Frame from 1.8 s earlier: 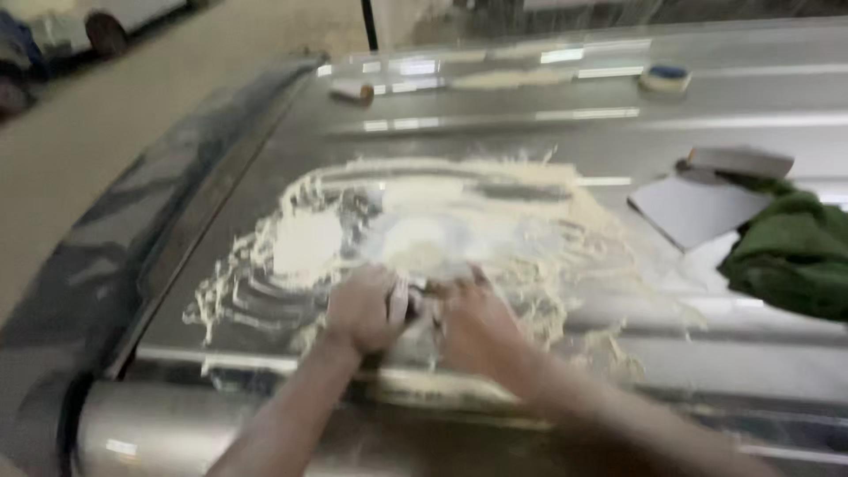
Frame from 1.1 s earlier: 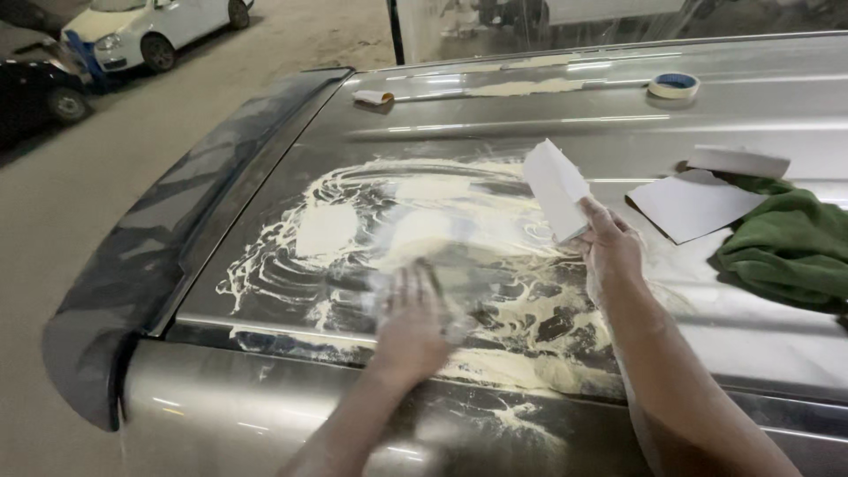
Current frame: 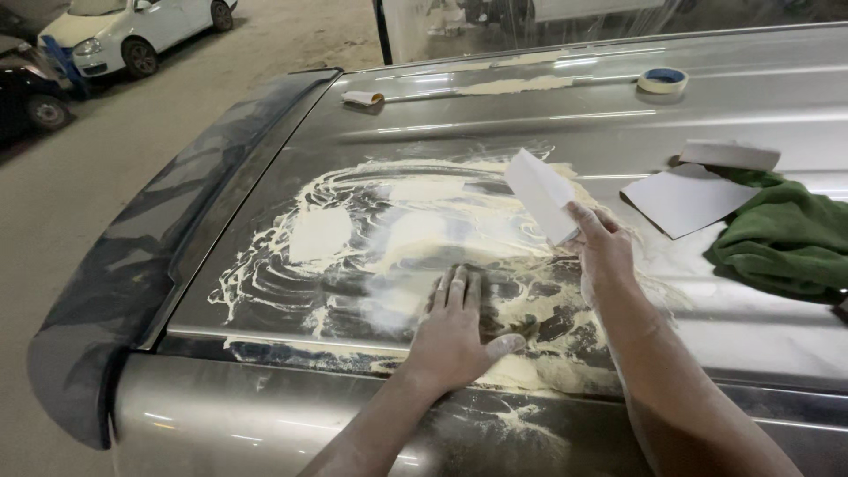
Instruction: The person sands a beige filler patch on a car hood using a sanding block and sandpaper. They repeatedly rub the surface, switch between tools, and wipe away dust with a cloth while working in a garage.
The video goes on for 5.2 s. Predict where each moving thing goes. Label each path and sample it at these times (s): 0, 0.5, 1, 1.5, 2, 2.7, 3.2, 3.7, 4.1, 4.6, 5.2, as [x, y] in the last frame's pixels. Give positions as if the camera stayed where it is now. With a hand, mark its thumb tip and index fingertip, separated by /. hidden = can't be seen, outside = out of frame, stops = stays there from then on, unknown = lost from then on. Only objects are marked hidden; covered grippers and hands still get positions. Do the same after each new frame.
sanding block wrapped in white sandpaper: [543, 197] [537, 205] [530, 215] [537, 212] [558, 208] [596, 190] [618, 181] [523, 192] [518, 192] [523, 198] [524, 196]
left hand: [517, 337]/[466, 270] [433, 305]/[380, 266] [538, 336]/[494, 282] [463, 237]/[423, 217] [567, 311]/[544, 246] [542, 264]/[518, 215] [575, 257]/[543, 219] [499, 254]/[470, 228] [504, 249]/[478, 203] [499, 246]/[474, 203] [506, 248]/[480, 206]
right hand: [575, 208]/[580, 209] [567, 214]/[567, 214] [559, 224]/[560, 219] [565, 219]/[567, 216] [589, 216]/[586, 214] [626, 203]/[620, 208] [651, 200]/[637, 204] [557, 202]/[555, 203] [554, 200]/[548, 207] [561, 202]/[544, 212] [558, 206]/[556, 207]

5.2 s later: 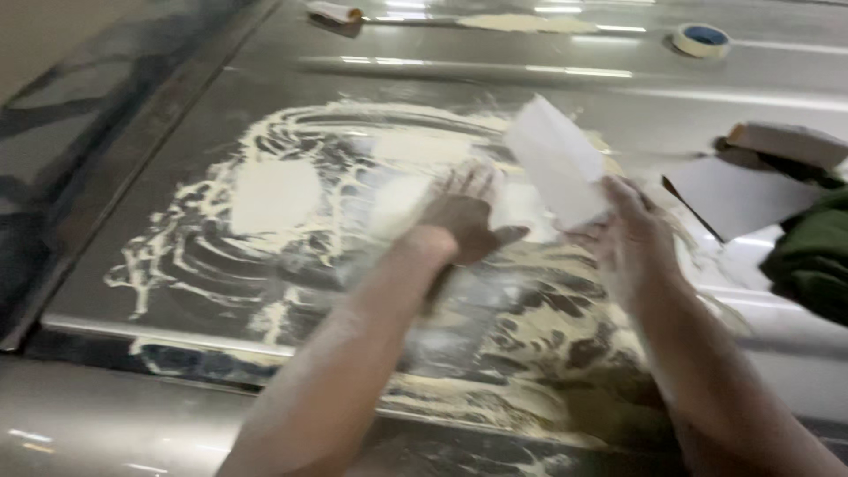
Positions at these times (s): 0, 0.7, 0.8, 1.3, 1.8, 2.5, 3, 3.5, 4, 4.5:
sanding block wrapped in white sandpaper: [558, 163] [563, 187] [553, 185] [475, 194] [445, 177] [446, 125] [443, 132] [447, 145] [434, 147] [401, 132]
left hand: [527, 229]/[492, 169] [511, 190]/[498, 172] [488, 172]/[486, 168] [466, 179]/[458, 176] [334, 106]/[345, 109] [373, 117]/[382, 125] [373, 113]/[381, 113] [374, 114]/[383, 118] [376, 110]/[384, 113] [359, 86]/[364, 98]
right hand: [609, 182]/[595, 182] [597, 206]/[596, 192] [583, 206]/[588, 188] [476, 226]/[495, 162] [429, 177]/[442, 162] [439, 106]/[451, 103] [443, 119]/[455, 127] [442, 132]/[451, 128] [424, 134]/[433, 130] [392, 124]/[411, 124]

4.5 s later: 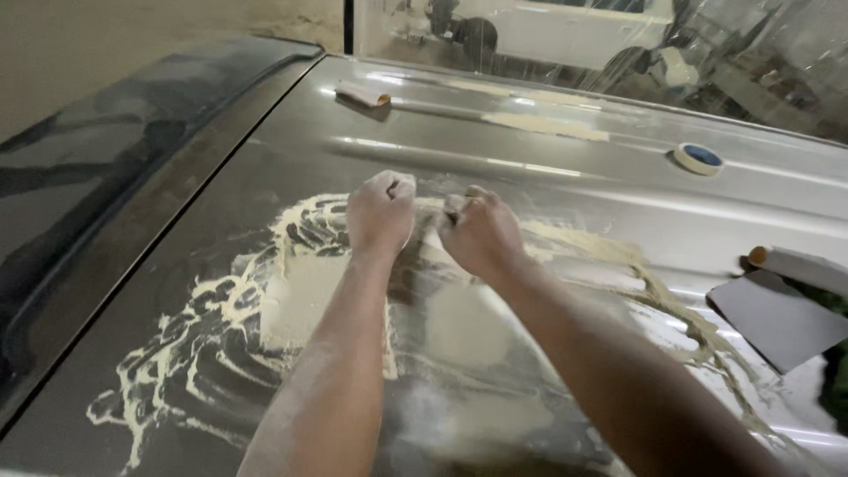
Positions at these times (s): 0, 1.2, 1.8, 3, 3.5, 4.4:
sanding block wrapped in white sandpaper: [444, 228] [437, 214] [439, 252] [446, 254] [441, 245] [468, 221]
left hand: [405, 180]/[405, 190] [416, 180]/[418, 185] [414, 176]/[411, 185] [412, 174]/[412, 191] [425, 174]/[420, 185] [424, 173]/[424, 194]
right hand: [437, 221]/[452, 220] [435, 216]/[443, 217] [429, 241]/[432, 236] [439, 253]/[443, 233] [439, 242]/[452, 238] [464, 208]/[477, 210]

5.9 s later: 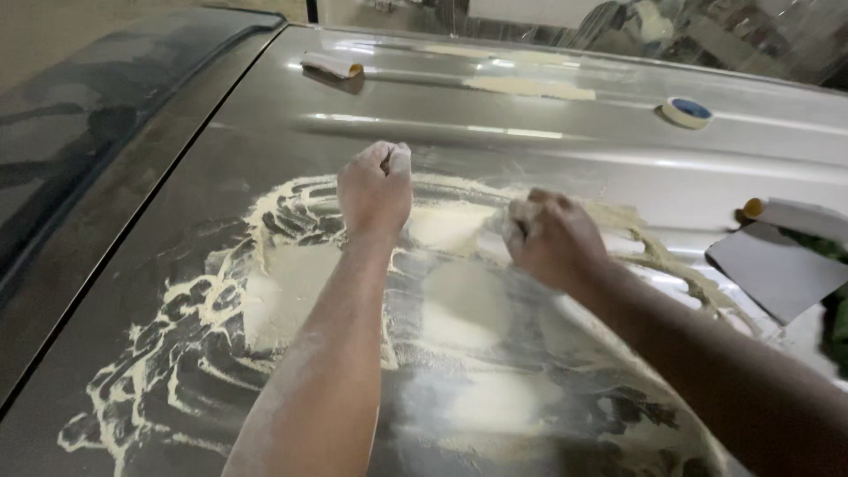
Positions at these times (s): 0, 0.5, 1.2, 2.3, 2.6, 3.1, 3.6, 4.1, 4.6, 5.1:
sanding block wrapped in white sandpaper: [509, 233] [484, 202] [454, 227] [422, 217] [421, 185] [428, 205] [427, 228] [430, 220] [426, 183] [428, 185]
right hand: [507, 214]/[511, 216] [479, 193]/[490, 202] [440, 214]/[466, 189] [421, 211]/[429, 193] [415, 191]/[435, 189] [422, 200]/[438, 187] [425, 218]/[432, 203] [425, 211]/[451, 221] [426, 186]/[430, 183] [429, 180]/[441, 181]

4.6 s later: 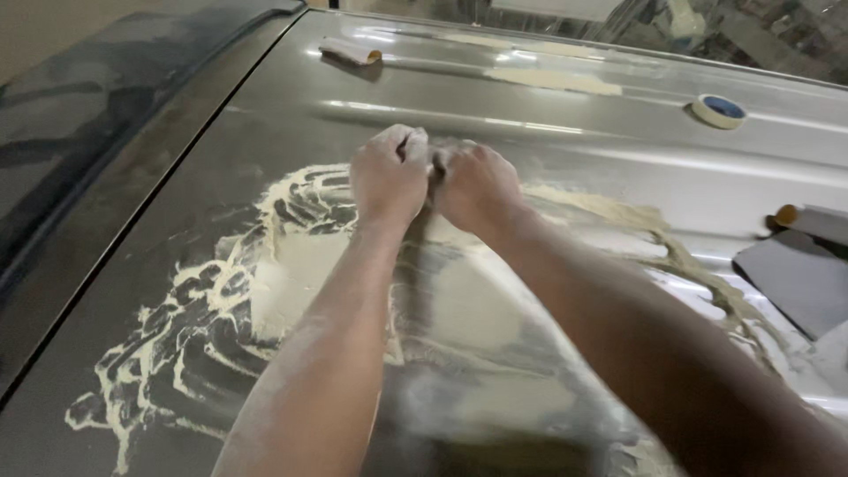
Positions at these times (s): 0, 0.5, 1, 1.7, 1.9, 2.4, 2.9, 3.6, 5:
sanding block wrapped in white sandpaper: [439, 175] [440, 177] [482, 197] [516, 194] [529, 242] [645, 251] [618, 246] [574, 235] [554, 255]
left hand: [418, 131]/[416, 146] [413, 130]/[412, 144] [412, 128]/[412, 153] [417, 127]/[416, 150] [420, 130]/[418, 152] [508, 255]/[449, 199] [620, 288]/[551, 222] [488, 243]/[419, 196] [564, 293]/[534, 231]
right hand: [439, 177]/[443, 175] [441, 172]/[454, 174] [482, 187]/[488, 175] [518, 179]/[531, 174] [525, 242]/[529, 236] [666, 209]/[632, 216] [643, 195]/[611, 203] [602, 192]/[570, 203] [533, 229]/[514, 204]

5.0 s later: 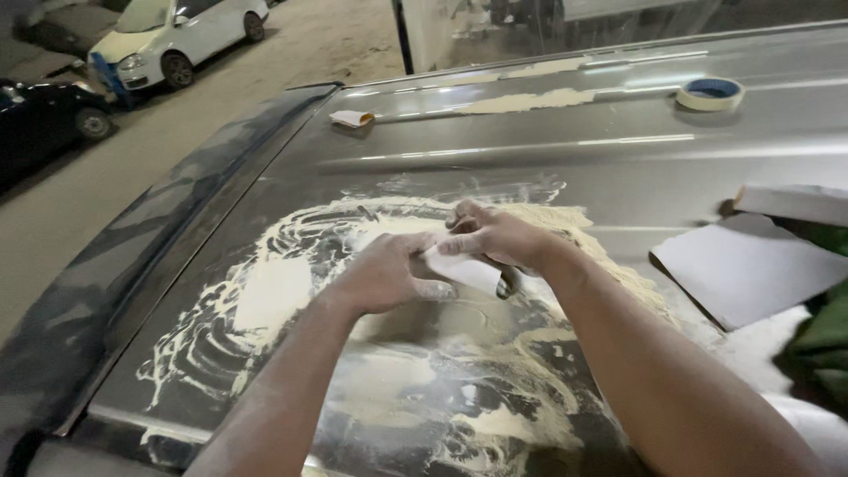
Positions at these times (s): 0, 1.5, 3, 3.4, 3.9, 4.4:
sanding block wrapped in white sandpaper: [466, 266] [381, 235] [364, 220] [361, 230] [366, 226] [371, 231]
left hand: [456, 297]/[447, 248] [384, 242]/[372, 228] [373, 215]/[359, 209] [347, 215]/[347, 217] [378, 234]/[351, 218] [389, 233]/[363, 216]
right hand: [439, 247]/[445, 227] [473, 185]/[486, 171] [483, 186]/[491, 175] stops

